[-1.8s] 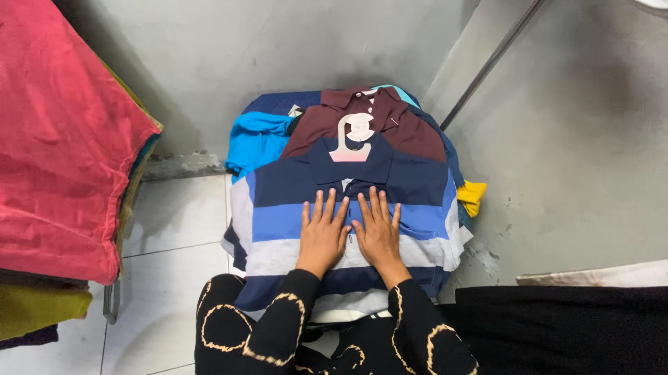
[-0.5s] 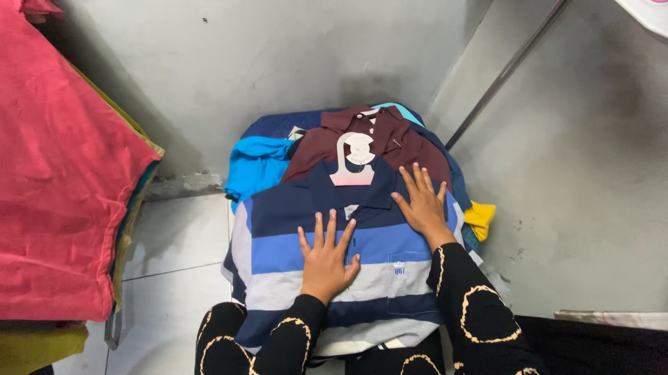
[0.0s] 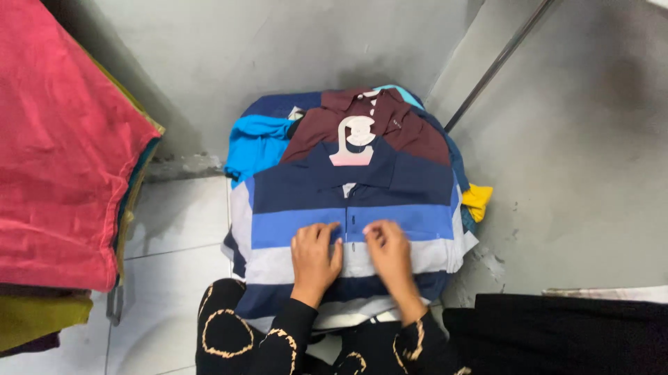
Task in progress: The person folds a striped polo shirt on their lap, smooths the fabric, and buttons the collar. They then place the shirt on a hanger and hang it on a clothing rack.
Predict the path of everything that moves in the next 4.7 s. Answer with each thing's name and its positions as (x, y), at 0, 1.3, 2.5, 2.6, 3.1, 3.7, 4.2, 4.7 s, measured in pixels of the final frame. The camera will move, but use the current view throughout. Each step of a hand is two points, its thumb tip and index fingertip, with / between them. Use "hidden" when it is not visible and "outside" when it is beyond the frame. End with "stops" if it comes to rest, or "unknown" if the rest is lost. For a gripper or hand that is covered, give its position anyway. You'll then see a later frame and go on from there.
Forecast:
blue striped polo shirt on a white hanger: (349, 235) (341, 244) stops
left hand: (340, 243)/(339, 225) (343, 257)/(340, 257) (344, 256)/(342, 255) (341, 255)/(339, 253) (341, 254)/(336, 252) (326, 239)/(333, 224) (337, 233)/(339, 231) (340, 234)/(341, 229)
right hand: (366, 235)/(366, 234) (355, 256)/(355, 254) (350, 258)/(353, 253) (347, 258)/(352, 253) (354, 251)/(352, 248) (351, 237)/(349, 232) stops

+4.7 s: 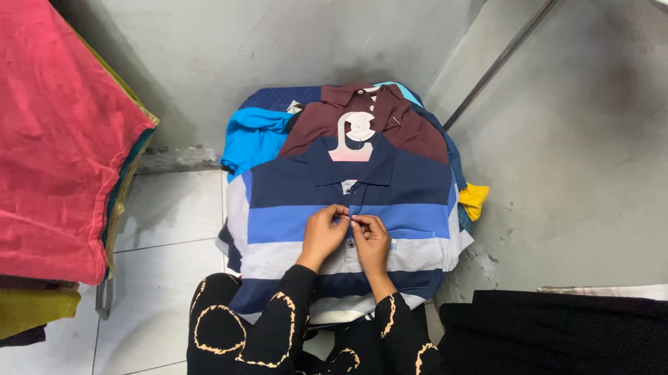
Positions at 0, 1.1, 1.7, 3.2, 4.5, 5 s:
left hand: (346, 222)/(347, 217) (341, 218)/(341, 214) (341, 215)/(342, 211) (350, 194)/(352, 192) stops
right hand: (353, 223)/(353, 219) (348, 221)/(350, 214) (348, 221)/(347, 212) (357, 198)/(356, 190) (354, 197)/(357, 196) (353, 196)/(356, 197)

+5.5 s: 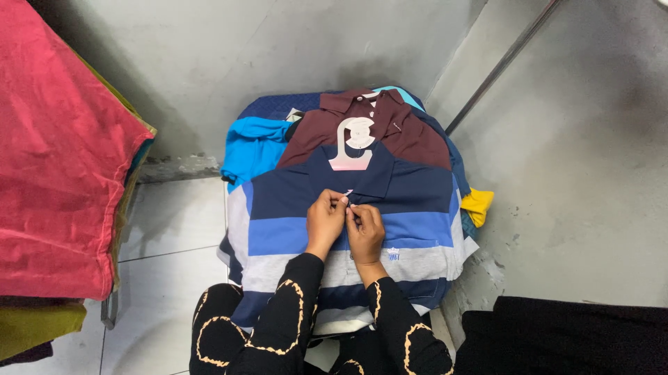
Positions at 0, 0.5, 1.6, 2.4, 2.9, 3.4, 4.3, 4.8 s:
left hand: (344, 203)/(343, 201) (344, 202)/(344, 201) (346, 199)/(344, 198) (310, 253)/(282, 218) (326, 216)/(302, 182) (323, 215)/(300, 179) (341, 264)/(321, 222) (328, 283)/(312, 245)
right hand: (348, 209)/(351, 210) (348, 207)/(353, 202) (347, 213)/(350, 201) (373, 259)/(397, 226) (376, 192)/(394, 166) (378, 191)/(398, 163) (338, 255)/(362, 220) (348, 268)/(364, 234)

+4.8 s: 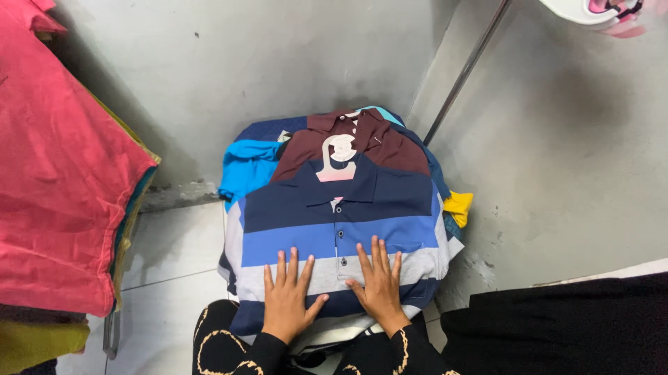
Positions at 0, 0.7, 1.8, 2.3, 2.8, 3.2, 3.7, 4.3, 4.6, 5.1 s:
blue striped polo shirt on a white hanger: (340, 252) (340, 252) (340, 252) (340, 252) (340, 252) (334, 258) (333, 258) (300, 139) (271, 98) (271, 113)
left hand: (327, 294)/(310, 257) (336, 238)/(312, 204) (320, 241)/(294, 206) (320, 242)/(295, 207) (321, 242)/(296, 207) (322, 242)/(297, 207) (271, 211)/(246, 191) outside outside outside
right hand: (346, 279)/(359, 245) (344, 219)/(367, 190) (331, 175)/(330, 158) (335, 168)/(342, 154) (357, 157)/(375, 164) (375, 182)/(377, 168) (383, 172)/(393, 150) outside outside outside

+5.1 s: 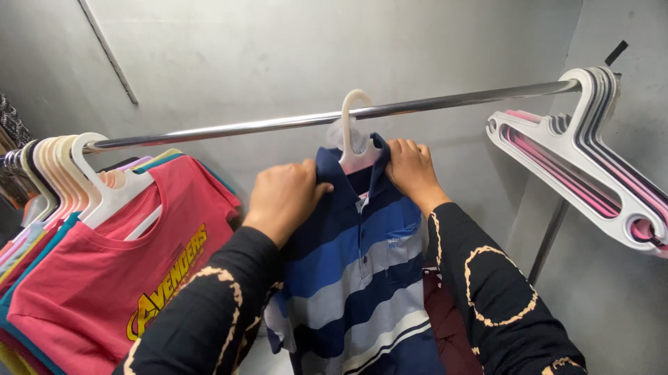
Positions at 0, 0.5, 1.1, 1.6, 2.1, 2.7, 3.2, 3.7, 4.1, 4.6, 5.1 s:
blue striped polo shirt on a white hanger: (360, 266) (356, 268) (342, 268) (297, 263) (243, 263) (194, 279) (164, 283) (130, 290) (124, 288) (134, 286) (146, 285)
left hand: (323, 190)/(301, 180) (323, 191)/(308, 192) (316, 193)/(304, 198) (275, 200)/(259, 204) (216, 207)/(196, 209) (157, 221)/(130, 222) (99, 226)/(72, 227) (55, 228)/(28, 234) (51, 228)/(27, 233) (62, 189)/(56, 186) (70, 191)/(88, 186)
right hand: (392, 164)/(389, 148) (387, 159)/(379, 148) (358, 148)/(354, 142) (320, 147)/(319, 140) (270, 146)/(271, 140) (221, 157)/(222, 150) (186, 161)/(185, 155) (153, 160)/(150, 155) (156, 162)/(151, 155) (120, 163)/(125, 162) (124, 164)/(120, 163)

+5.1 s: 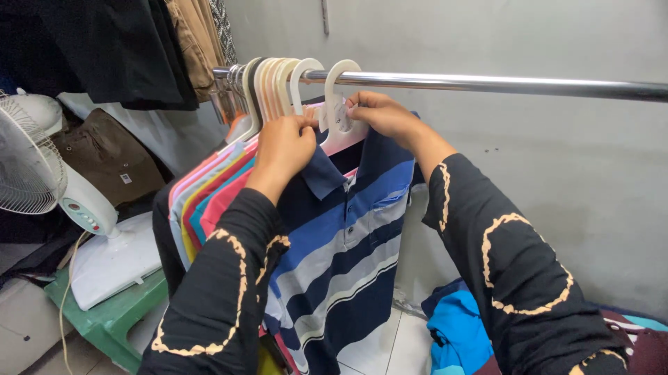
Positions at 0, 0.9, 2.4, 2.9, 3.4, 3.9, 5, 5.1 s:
blue striped polo shirt on a white hanger: (344, 237) (346, 239) (348, 241) (342, 244) (331, 240) (327, 232) (325, 238) (326, 238)
left hand: (306, 132)/(316, 129) (312, 126)/(320, 125) (320, 147)/(314, 118) (280, 181)/(286, 165) (266, 180)/(276, 164) (326, 252)/(320, 231) (327, 246)/(326, 240) (328, 246)/(327, 241)
right hand: (350, 113)/(344, 111) (347, 129)/(347, 134) (354, 172)/(353, 172) (382, 137)/(371, 116) (359, 148)/(364, 112) (334, 229)/(336, 227) (336, 218)/(335, 214) (334, 216)/(334, 212)

